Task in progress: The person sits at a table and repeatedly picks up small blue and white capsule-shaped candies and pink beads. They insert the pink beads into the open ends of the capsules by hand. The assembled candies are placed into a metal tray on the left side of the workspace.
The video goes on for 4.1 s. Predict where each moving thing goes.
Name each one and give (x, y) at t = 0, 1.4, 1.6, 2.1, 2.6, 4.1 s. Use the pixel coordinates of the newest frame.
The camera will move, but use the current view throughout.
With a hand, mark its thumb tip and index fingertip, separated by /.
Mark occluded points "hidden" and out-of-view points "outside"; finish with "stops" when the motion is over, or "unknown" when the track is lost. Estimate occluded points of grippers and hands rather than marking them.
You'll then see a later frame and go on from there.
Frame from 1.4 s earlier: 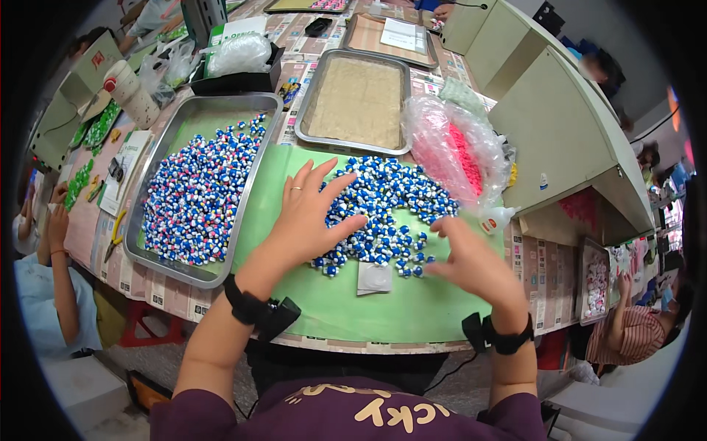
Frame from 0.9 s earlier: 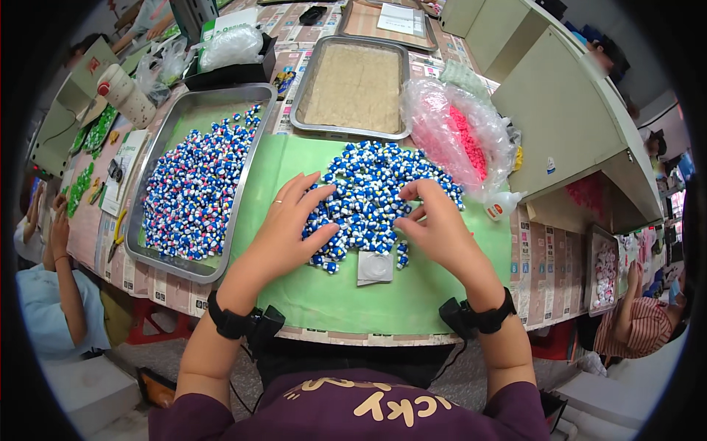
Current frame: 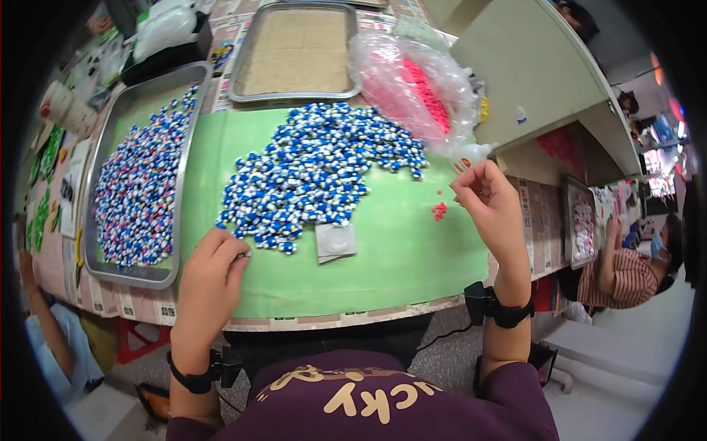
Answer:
blue and white capsule: (242, 254) hidden hidden hidden (261, 223) (148, 215)
pink bead: hidden (345, 262) (348, 267) (357, 238) hidden hidden
left hand: (238, 260)/(240, 249) (337, 259)/(350, 256) (338, 261)/(348, 260) (303, 237)/(317, 221) (255, 235)/(261, 210) (153, 226)/(141, 223)
right hand: (456, 189)/(461, 185) (361, 274)/(366, 278) (362, 278)/(374, 281) (371, 249)/(381, 253) (371, 235)/(367, 241) (463, 184)/(476, 187)

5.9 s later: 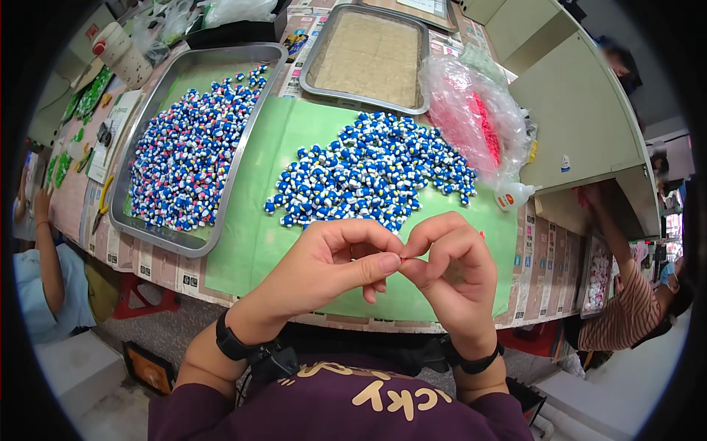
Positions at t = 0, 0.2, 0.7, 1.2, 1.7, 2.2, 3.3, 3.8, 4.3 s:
blue and white capsule: hidden hidden hidden (337, 210) (393, 223) (393, 231) hidden hidden hidden
pink bead: (401, 259) (400, 264) (404, 243) (402, 240) (400, 235) hidden hidden hidden hidden
left hand: (390, 261)/(399, 258) (396, 261)/(398, 261) (381, 243)/(393, 242) (331, 225)/(335, 196) (384, 243)/(378, 215) (383, 251)/(377, 241) (291, 232)/(285, 216) (281, 221)/(287, 208) (311, 227)/(322, 213)
right hand: (404, 264)/(427, 269) (410, 265)/(425, 273) (415, 255)/(424, 255) (415, 240)/(407, 235) (410, 235)/(439, 236) (395, 241)/(427, 237) (467, 227)/(472, 223) stops

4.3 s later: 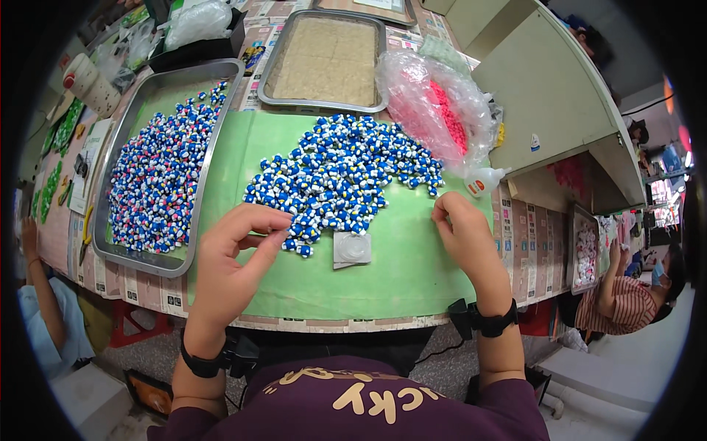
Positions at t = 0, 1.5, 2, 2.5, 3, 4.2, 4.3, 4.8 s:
blue and white capsule: hidden (292, 222) (346, 220) (351, 225) (168, 201) hidden hidden hidden
left hand: (277, 236)/(286, 221) (289, 225)/(293, 195) (342, 240)/(334, 208) (349, 247)/(346, 221) (166, 211)/(160, 205) (243, 246)/(245, 231) (239, 242)/(242, 231) (355, 297)/(365, 293)
right hand: (440, 217)/(444, 214) (387, 242)/(379, 241) (367, 235)/(402, 246) (357, 233)/(389, 244) (480, 212)/(494, 214) (457, 217)/(460, 214) (456, 215)/(460, 212) (372, 303)/(402, 308)

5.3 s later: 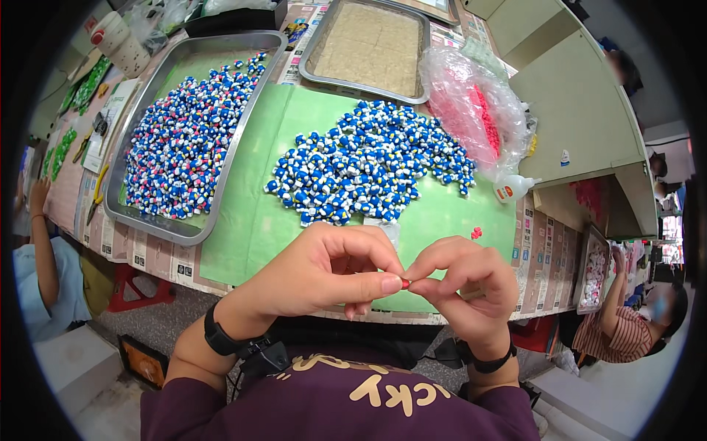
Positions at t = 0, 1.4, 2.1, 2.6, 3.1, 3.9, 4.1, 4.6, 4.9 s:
blue and white capsule: hidden (314, 216) (319, 208) (380, 211) (382, 214) hidden hidden hidden hidden
pink bead: (404, 283) hidden (396, 228) (396, 228) (387, 219) hidden hidden hidden hidden
left hand: (393, 286)/(399, 283) (306, 217)/(313, 191) (314, 221)/(319, 194) (365, 226)/(365, 199) (376, 237)/(374, 213) (212, 182)/(205, 160) (278, 209)/(283, 187) (271, 200)/(277, 179) (258, 193)/(269, 170)
right hand: (412, 286)/(437, 283) (400, 233)/(397, 234) (411, 231)/(416, 234) (403, 230)/(432, 244) (388, 226)/(423, 231) (479, 234)/(484, 230) (480, 236)/(483, 234) (465, 232)/(465, 228) (465, 232)/(467, 228)

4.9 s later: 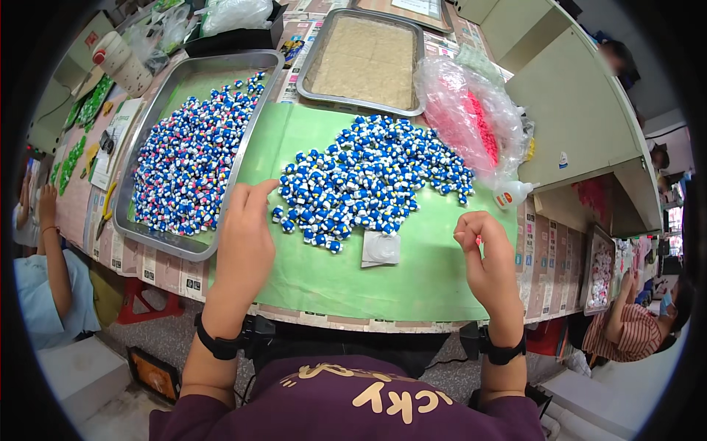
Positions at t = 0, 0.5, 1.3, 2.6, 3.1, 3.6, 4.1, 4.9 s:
blue and white capsule: (277, 213) (276, 210) hidden (341, 215) (389, 226) (321, 223) hidden hidden
pink bead: hidden hidden (409, 255) (399, 242) (393, 233) hidden hidden hidden
left hand: (263, 209)/(273, 187) (277, 218)/(285, 202) (397, 255)/(401, 248) (337, 230)/(337, 204) (385, 247)/(379, 219) (312, 231)/(312, 227) (227, 205)/(222, 195) (335, 247)/(353, 239)
right hand: (466, 241)/(467, 238) (462, 248)/(467, 246) (413, 259)/(446, 259) (415, 241)/(426, 241) (402, 238)/(435, 244) (441, 235)/(473, 227) (482, 237)/(487, 234) (458, 241)/(465, 234)

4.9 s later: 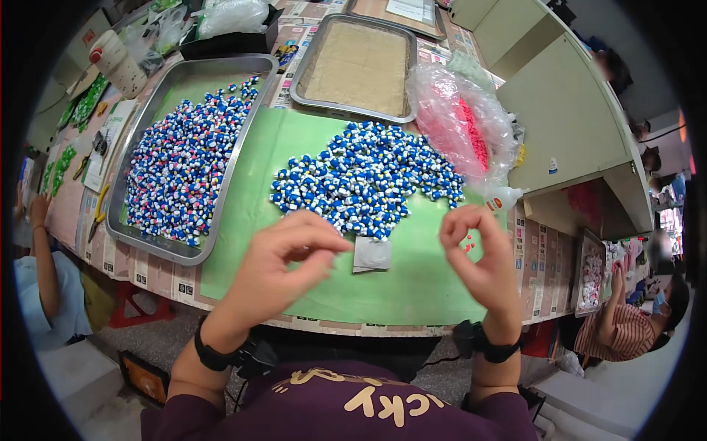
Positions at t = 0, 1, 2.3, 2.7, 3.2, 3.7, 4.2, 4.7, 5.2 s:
blue and white capsule: hidden (350, 232) (389, 232) (190, 194) hidden hidden hidden hidden hidden
blue and white capsule: hidden hidden hidden hidden hidden (302, 248) (309, 242) (316, 236) (325, 228)
left hand: (327, 253)/(344, 244) (346, 243)/(357, 222) (384, 254)/(385, 230) (189, 204)/(180, 198) (288, 254)/(296, 236) (301, 256)/(300, 244) (336, 256)/(359, 239) (383, 262)/(387, 261) (327, 238)/(342, 211)
right hand: (449, 246)/(455, 239) (409, 256)/(412, 257) (391, 242)/(426, 241) (494, 228)/(505, 229) (473, 238)/(478, 235) (452, 239)/(454, 234) (425, 255)/(431, 255) (397, 270)/(414, 276) (404, 250)/(409, 251)

